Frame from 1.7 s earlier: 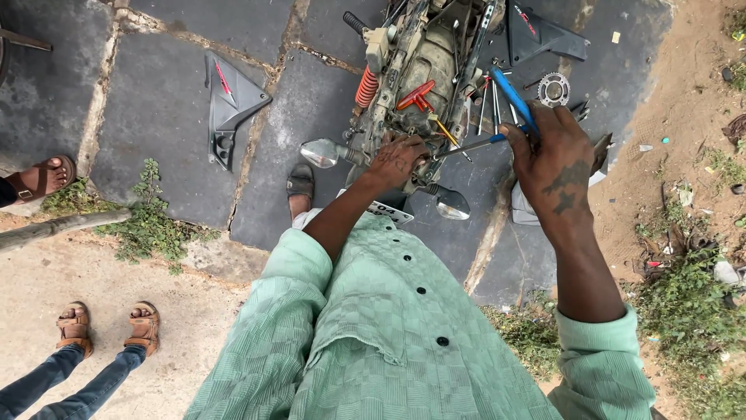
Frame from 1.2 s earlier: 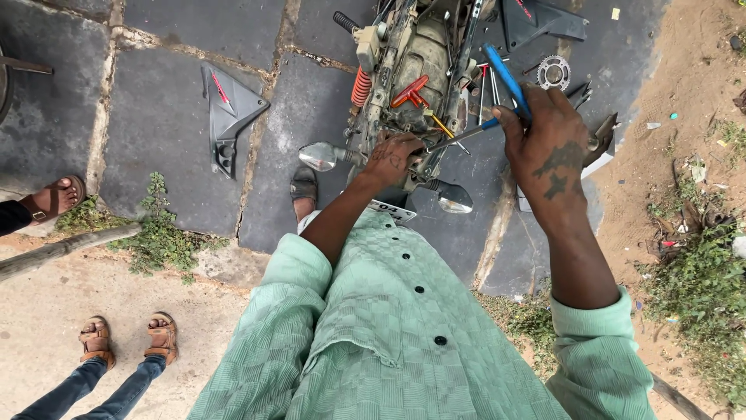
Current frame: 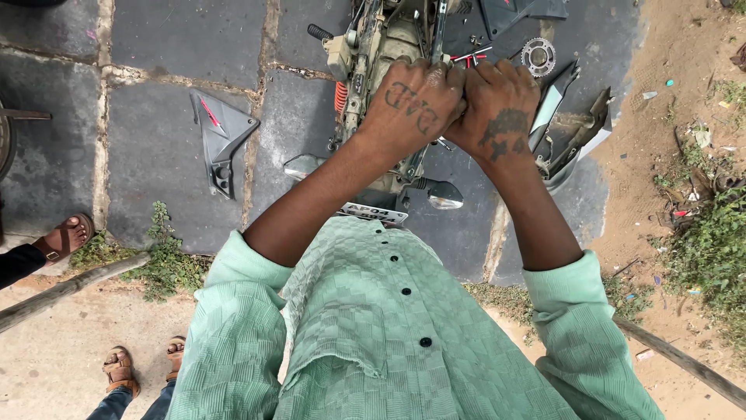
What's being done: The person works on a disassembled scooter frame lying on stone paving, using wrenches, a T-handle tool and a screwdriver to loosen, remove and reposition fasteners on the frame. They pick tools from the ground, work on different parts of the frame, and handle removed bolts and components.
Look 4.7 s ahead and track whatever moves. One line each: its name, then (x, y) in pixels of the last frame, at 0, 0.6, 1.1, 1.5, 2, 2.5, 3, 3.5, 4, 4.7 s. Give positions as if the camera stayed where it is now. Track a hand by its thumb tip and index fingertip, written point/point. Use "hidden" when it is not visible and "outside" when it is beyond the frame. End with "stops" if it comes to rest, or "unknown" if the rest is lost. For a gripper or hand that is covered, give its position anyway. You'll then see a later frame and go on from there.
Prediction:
left hand: (462, 100)/(443, 84) (452, 108)/(435, 96) (456, 119)/(445, 91) (478, 131)/(470, 119) (452, 113)/(444, 96) (430, 137)/(432, 129) (440, 137)/(434, 130) (435, 136)/(437, 124) (435, 140)/(432, 129) (412, 149)/(422, 130)
right hand: (455, 98)/(464, 87) (452, 93)/(466, 97) (429, 92)/(441, 87) (445, 95)/(433, 73) (449, 111)/(453, 92) (427, 119)/(434, 93) (438, 114)/(452, 93) (444, 113)/(455, 89) (438, 110)/(454, 90) (439, 111)/(447, 90)

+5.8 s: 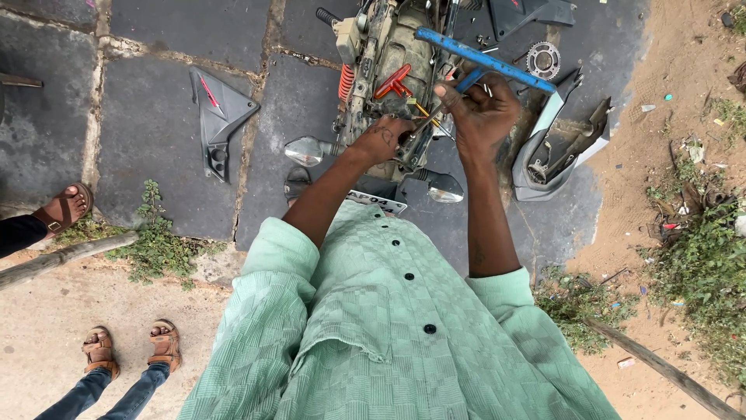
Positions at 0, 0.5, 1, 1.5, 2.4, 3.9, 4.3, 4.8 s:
blue T-handle socket wrench: (469, 81) (468, 79) (462, 73) (453, 81) (440, 77) (441, 64) (436, 65) (415, 92)
left hand: (394, 140)/(411, 125) (401, 150)/(411, 130) (400, 151)/(408, 130) (384, 147)/(384, 130) (386, 141)/(387, 129) (427, 95)/(448, 32) (462, 91)/(413, 47) (454, 114)/(430, 74)
right hand: (441, 92)/(461, 70) (439, 88)/(452, 72) (439, 84)/(446, 62) (429, 90)/(434, 75) (497, 29)/(479, 31) (452, 26)/(456, 28) (412, 33)/(410, 30) (394, 75)/(418, 63)

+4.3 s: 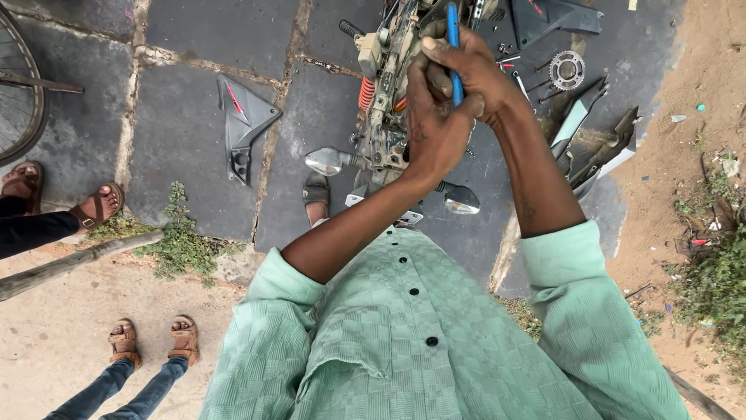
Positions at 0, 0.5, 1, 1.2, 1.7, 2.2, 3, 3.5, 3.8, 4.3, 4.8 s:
blue T-handle socket wrench: (453, 72) (431, 98) (450, 80) (450, 76) (439, 86) (442, 92) (440, 88) (454, 65) (439, 78) (436, 68) (455, 94)
left hand: (478, 100)/(432, 53) (469, 123)/(447, 80) (393, 149)/(402, 132) (390, 150)/(399, 134) (387, 148)/(397, 132) (387, 150)/(394, 135) (389, 151)/(393, 135) (386, 150)/(390, 134) (382, 151)/(392, 133) (382, 150)/(394, 135) (386, 151)/(398, 136)
right hand: (431, 39)/(429, 35) (410, 81)/(435, 69) (450, 99)/(443, 38) (420, 81)/(436, 32) (385, 76)/(430, 85) (383, 74)/(419, 77) (422, 39)/(427, 38) (428, 36)/(436, 24) (384, 44)/(422, 46) (378, 50)/(415, 71) (455, 63)/(448, 72)

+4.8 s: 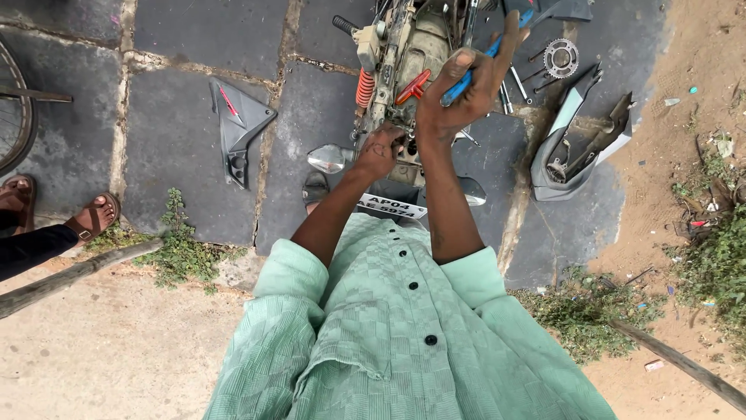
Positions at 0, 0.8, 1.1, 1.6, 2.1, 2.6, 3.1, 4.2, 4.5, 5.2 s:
blue T-handle socket wrench: (464, 84) (460, 88) (464, 75) (454, 74) (444, 72) (444, 77) (452, 96) (507, 6) (483, 56) (452, 78)
right hand: (463, 53)/(455, 63) outside/(493, 67) (466, 23)/(496, 22) (435, 64)/(459, 38) (398, 81)/(426, 50) (368, 82)/(417, 69) (405, 66)/(427, 91) outside (508, 38)/(494, 38) (472, 74)/(466, 76)

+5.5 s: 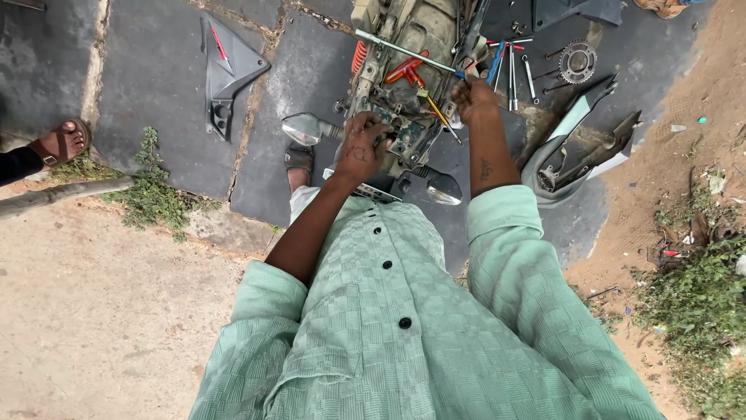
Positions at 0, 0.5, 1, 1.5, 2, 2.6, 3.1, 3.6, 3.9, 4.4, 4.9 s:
left hand: (386, 144)/(389, 131) (379, 136)/(395, 126) (386, 134)/(391, 115) (385, 129)/(393, 115) (391, 132)/(396, 121) (393, 178)/(387, 155) (404, 171)/(400, 162) (382, 163)/(374, 165) (386, 166)/(374, 171) (375, 157)/(370, 133) (382, 118)/(379, 125)
right hand: (469, 73)/(465, 79) (468, 87)/(468, 87) (379, 177)/(379, 157) (386, 175)/(388, 155) (414, 148)/(417, 139) (390, 130)/(400, 138) (386, 115)/(408, 141) (402, 96)/(407, 112) (399, 93)/(403, 117) (402, 86)/(399, 122) (395, 86)/(399, 115)

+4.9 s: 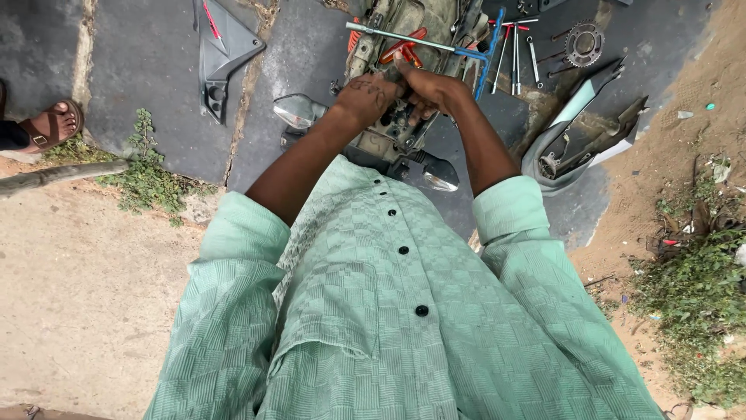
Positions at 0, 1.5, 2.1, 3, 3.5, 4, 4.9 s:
left hand: (385, 94)/(382, 102) (386, 115)/(336, 121) (383, 117)/(343, 138) (388, 117)/(359, 127) (380, 107)/(314, 99) (378, 105)/(335, 62) (373, 109)/(339, 64)
right hand: (400, 60)/(403, 93) (392, 90)/(399, 97) (387, 106)/(401, 101) (386, 106)/(403, 99) (384, 103)/(401, 96) (380, 96)/(396, 92) (379, 97)/(396, 95)

